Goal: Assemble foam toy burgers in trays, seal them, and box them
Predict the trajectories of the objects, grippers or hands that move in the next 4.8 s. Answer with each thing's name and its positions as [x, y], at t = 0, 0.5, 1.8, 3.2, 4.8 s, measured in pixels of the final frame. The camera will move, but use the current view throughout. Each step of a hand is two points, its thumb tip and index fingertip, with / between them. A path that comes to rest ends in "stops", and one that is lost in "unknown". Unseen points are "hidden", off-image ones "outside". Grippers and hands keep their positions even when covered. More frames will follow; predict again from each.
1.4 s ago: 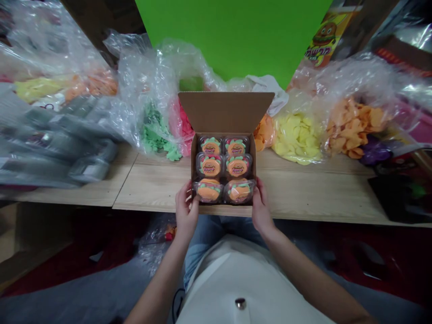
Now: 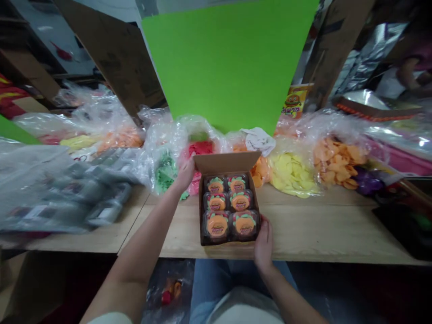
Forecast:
yellow cardboard display box of toy burgers: [228, 204] [234, 199] [241, 221] [260, 227] [260, 227]
left hand: [193, 154]/[205, 155] [212, 188]/[210, 168] [218, 242]/[231, 220] unknown
right hand: [266, 220]/[261, 213] [239, 232]/[234, 217] [254, 193]/[252, 185] outside outside

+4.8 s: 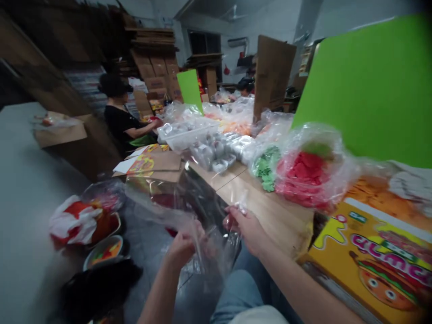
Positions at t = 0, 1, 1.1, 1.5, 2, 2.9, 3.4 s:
clear plastic wrapping bag: [189, 212] [255, 208] [262, 208] [246, 227] [215, 281] [272, 283] [338, 316]
right hand: [232, 205]/[228, 210] [282, 176]/[277, 182] [284, 177]/[279, 181] [312, 186]/[311, 191] [239, 209]/[229, 208] [252, 236]/[255, 233] unknown

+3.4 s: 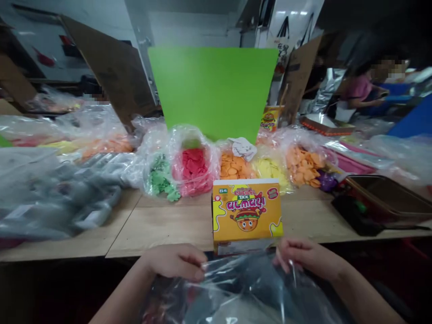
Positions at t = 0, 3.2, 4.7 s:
yellow cardboard display box of toy burgers: [246, 216] [250, 235] [249, 227]
clear plastic wrapping bag: [240, 290] [238, 201] [243, 200]
left hand: [199, 277]/[193, 285] [195, 198]/[194, 198] [226, 212]/[233, 202]

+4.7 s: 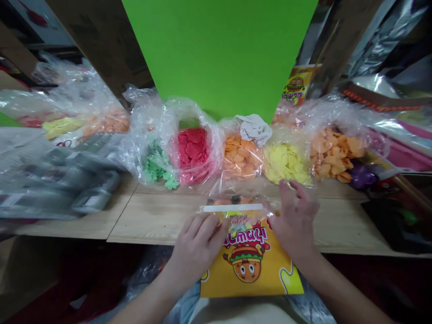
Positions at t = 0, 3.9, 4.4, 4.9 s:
yellow cardboard display box of toy burgers: [247, 245] [247, 213] [240, 199] [240, 200]
clear plastic wrapping bag: [243, 212] [261, 244] [244, 189] [240, 186]
left hand: [219, 228]/[229, 215] [221, 240]/[216, 218] [217, 171]/[215, 172] unknown
right hand: [266, 201]/[271, 187] [274, 233]/[277, 219] [262, 169]/[272, 173] [242, 215]/[242, 213]

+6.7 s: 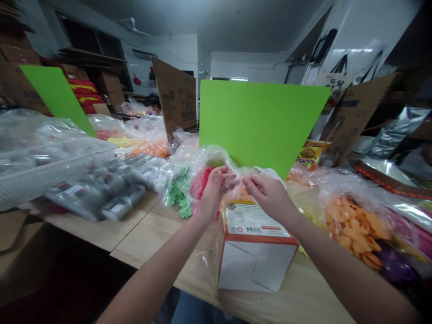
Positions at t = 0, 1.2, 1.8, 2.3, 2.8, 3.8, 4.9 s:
clear plastic wrapping bag: [250, 227] [250, 230] [264, 234] [263, 236] [259, 249] stops
left hand: [227, 178]/[229, 172] [230, 191]/[230, 190] [239, 182]/[233, 175] [233, 201]/[229, 198] [215, 290]/[222, 293] [211, 286]/[211, 287] [198, 272]/[201, 271]
right hand: [246, 185]/[251, 196] [262, 176]/[258, 176] unknown

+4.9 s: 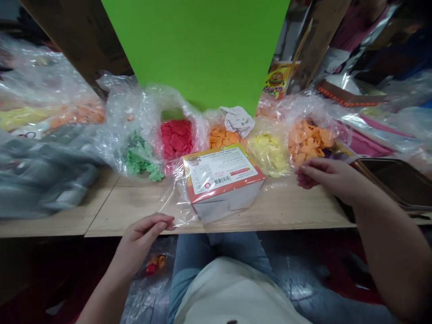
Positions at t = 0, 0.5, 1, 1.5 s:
yellow cardboard display box of toy burgers: [223, 183] [223, 183] [198, 183] [175, 190]
clear plastic wrapping bag: [219, 186] [219, 185] [193, 185] [182, 191]
left hand: [165, 225]/[169, 222] [169, 225]/[169, 222] [165, 228]/[165, 226] [149, 230]/[149, 229]
right hand: [299, 169]/[298, 176] [276, 173]/[273, 177] [228, 164]/[227, 169] [186, 174]/[183, 170]

